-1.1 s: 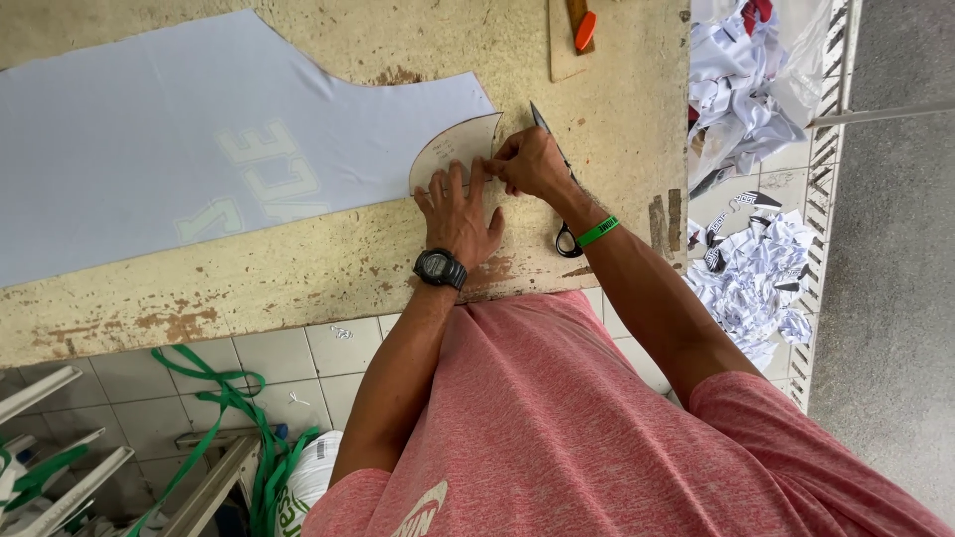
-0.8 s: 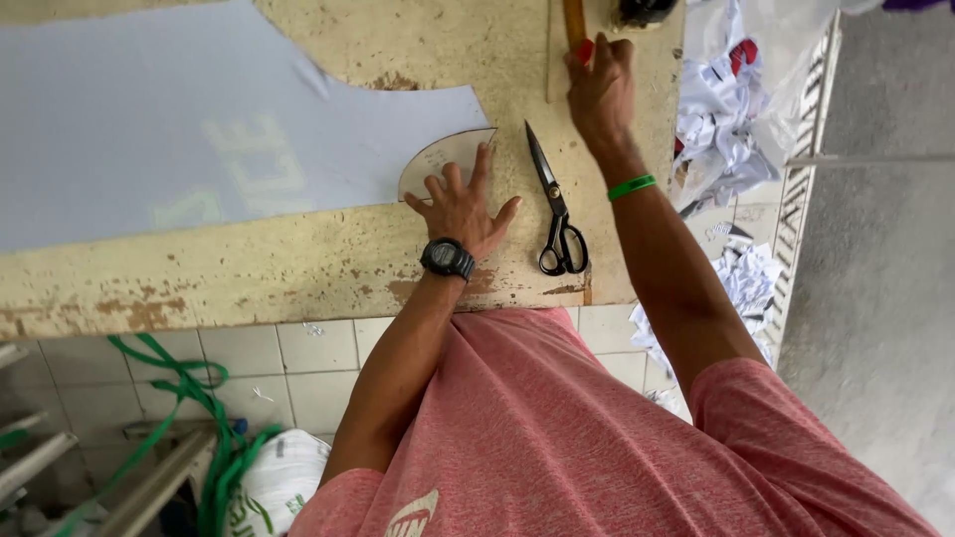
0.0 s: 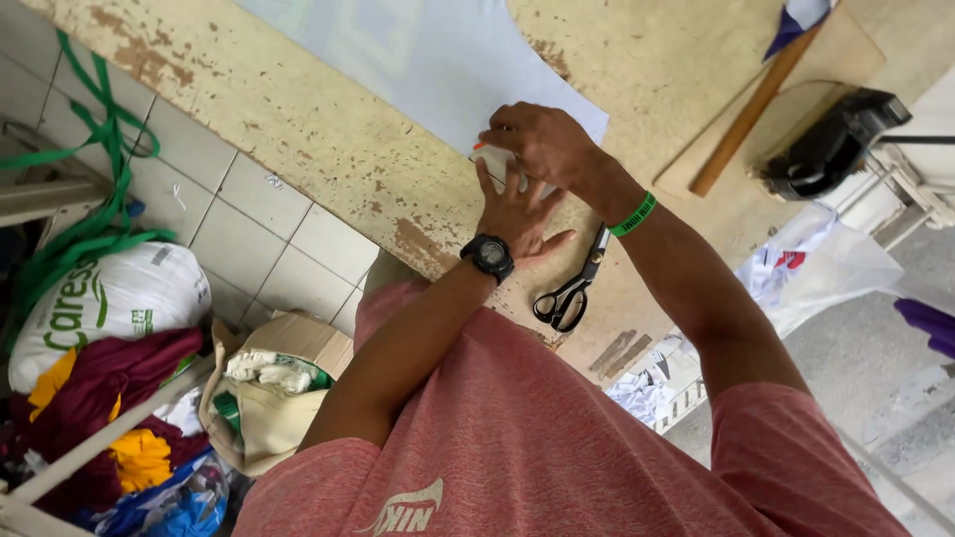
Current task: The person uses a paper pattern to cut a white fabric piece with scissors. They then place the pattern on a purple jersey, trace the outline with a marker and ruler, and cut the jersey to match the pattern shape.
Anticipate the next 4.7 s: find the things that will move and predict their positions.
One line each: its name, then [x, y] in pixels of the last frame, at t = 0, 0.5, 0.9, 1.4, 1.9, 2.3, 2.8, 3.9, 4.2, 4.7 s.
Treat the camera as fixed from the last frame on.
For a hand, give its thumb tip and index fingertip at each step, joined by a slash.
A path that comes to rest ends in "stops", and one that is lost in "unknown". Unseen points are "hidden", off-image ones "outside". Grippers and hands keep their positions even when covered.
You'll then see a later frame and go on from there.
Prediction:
curved paper pattern: [504, 164] [503, 169] [525, 158] [545, 175] [564, 187] [552, 171] [550, 170] [539, 187] [600, 127] outside
orange tailor's chalk: [479, 145] [462, 160] [535, 134] [669, 198] [653, 236] [653, 236] [653, 236] [653, 236] [653, 236] hidden
black tailor's scissors: [588, 270] [588, 270] [588, 270] [588, 270] [600, 272] [569, 285] [424, 304] [405, 321] [382, 288] [391, 189]
left hand: [576, 232]/[567, 180] [570, 233]/[570, 177] [571, 233]/[572, 176] [553, 216]/[573, 173] [536, 193]/[545, 152] [533, 192]/[550, 139] [544, 185]/[578, 138] [540, 193]/[585, 173] [624, 61]/[633, 41] [491, 63]/[513, 59]
right hand: [509, 147]/[484, 136] [490, 160]/[473, 155] [554, 145]/[546, 133] [673, 216]/[671, 208] [551, 308]/[584, 289] [522, 305]/[546, 300] [372, 310]/[398, 306] [349, 321]/[383, 320] [333, 297]/[366, 297] [342, 200]/[359, 213]

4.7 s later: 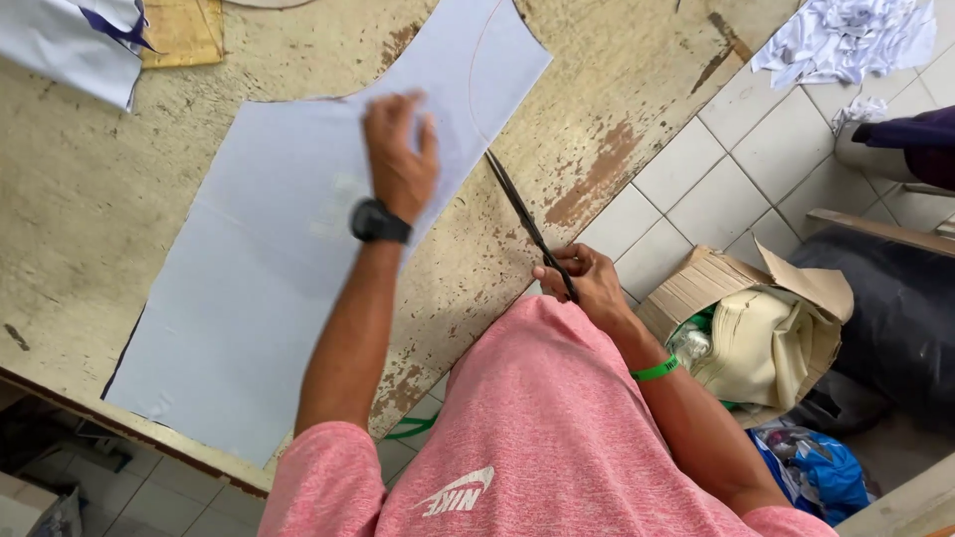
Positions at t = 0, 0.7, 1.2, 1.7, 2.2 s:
black tailor's scissors: [531, 227] [510, 191] [513, 191] [498, 177] [480, 164]
left hand: [421, 116]/[418, 93] [467, 177]/[474, 151] [467, 179]/[475, 153] [466, 179]/[473, 151] [444, 174]/[465, 145]
right hand: [536, 273]/[548, 259] [510, 240]/[530, 228] [513, 238]/[534, 232] [490, 226]/[515, 224] [463, 212]/[488, 216]

